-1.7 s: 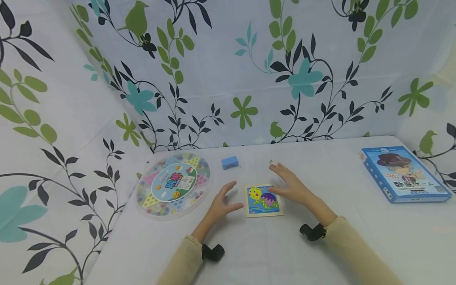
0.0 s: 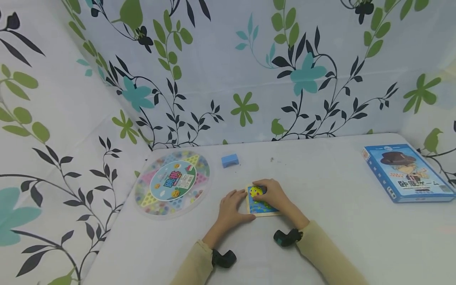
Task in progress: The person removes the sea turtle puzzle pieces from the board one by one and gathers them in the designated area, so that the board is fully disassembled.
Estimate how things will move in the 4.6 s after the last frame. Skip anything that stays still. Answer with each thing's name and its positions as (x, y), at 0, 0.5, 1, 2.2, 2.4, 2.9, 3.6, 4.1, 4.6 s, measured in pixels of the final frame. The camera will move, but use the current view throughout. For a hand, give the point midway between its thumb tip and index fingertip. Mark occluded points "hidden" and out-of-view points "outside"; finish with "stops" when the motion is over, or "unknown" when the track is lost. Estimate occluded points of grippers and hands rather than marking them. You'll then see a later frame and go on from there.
blue puzzle piece with yellow turtle head: (255, 192) (255, 191) (255, 190) (256, 190) (257, 190) (257, 188) (280, 184) (290, 183) (294, 184)
right hand: (248, 190) (247, 190) (247, 190) (250, 189) (251, 188) (252, 185) (277, 181) (290, 181) (293, 181)

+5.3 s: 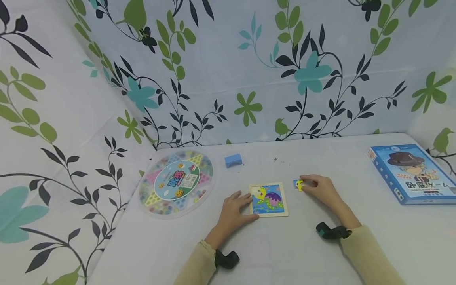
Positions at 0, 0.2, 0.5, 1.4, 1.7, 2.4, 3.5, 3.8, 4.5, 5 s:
right hand: (297, 182) (297, 182) (297, 181) (271, 175) (262, 184) (260, 189) (256, 191) (257, 191) (257, 189) (260, 188)

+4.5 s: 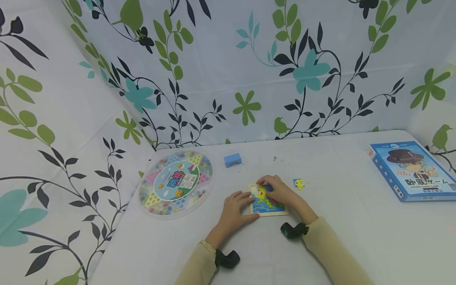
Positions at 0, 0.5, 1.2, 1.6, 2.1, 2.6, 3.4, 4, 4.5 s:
blue puzzle piece with yellow patch: (267, 189) (267, 189) (267, 188) (267, 188) (269, 183) (294, 176) (311, 179) (314, 181) (314, 182)
right hand: (257, 189) (260, 188) (260, 188) (260, 189) (264, 183) (291, 176) (309, 179) stops

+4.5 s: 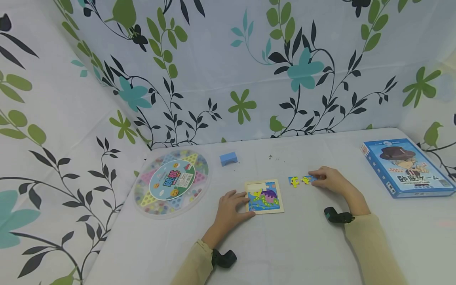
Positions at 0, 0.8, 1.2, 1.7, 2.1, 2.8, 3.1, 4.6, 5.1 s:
right hand: (306, 178) (276, 176) (265, 186) (266, 189) (264, 189) stops

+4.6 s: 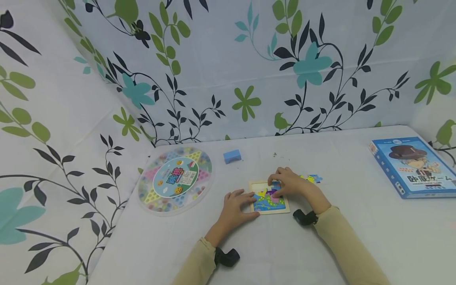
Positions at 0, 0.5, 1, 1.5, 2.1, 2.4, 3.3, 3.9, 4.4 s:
blue puzzle piece with purple patch: (276, 186) (275, 186) (274, 185) (275, 185) (276, 186) (276, 185) (277, 184) (306, 172) (328, 176)
right hand: (267, 191) (266, 190) (266, 190) (268, 189) (272, 186) (272, 186) (274, 183) (304, 173) (326, 175)

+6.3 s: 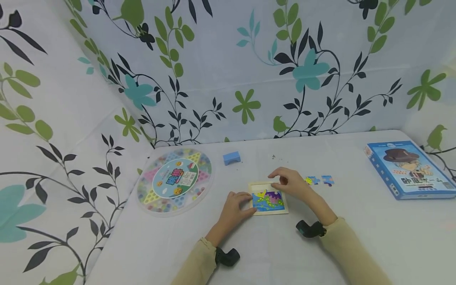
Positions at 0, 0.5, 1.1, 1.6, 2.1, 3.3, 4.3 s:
right hand: (267, 181) (253, 193) (253, 196) (253, 196) (254, 195) (252, 197) (255, 193)

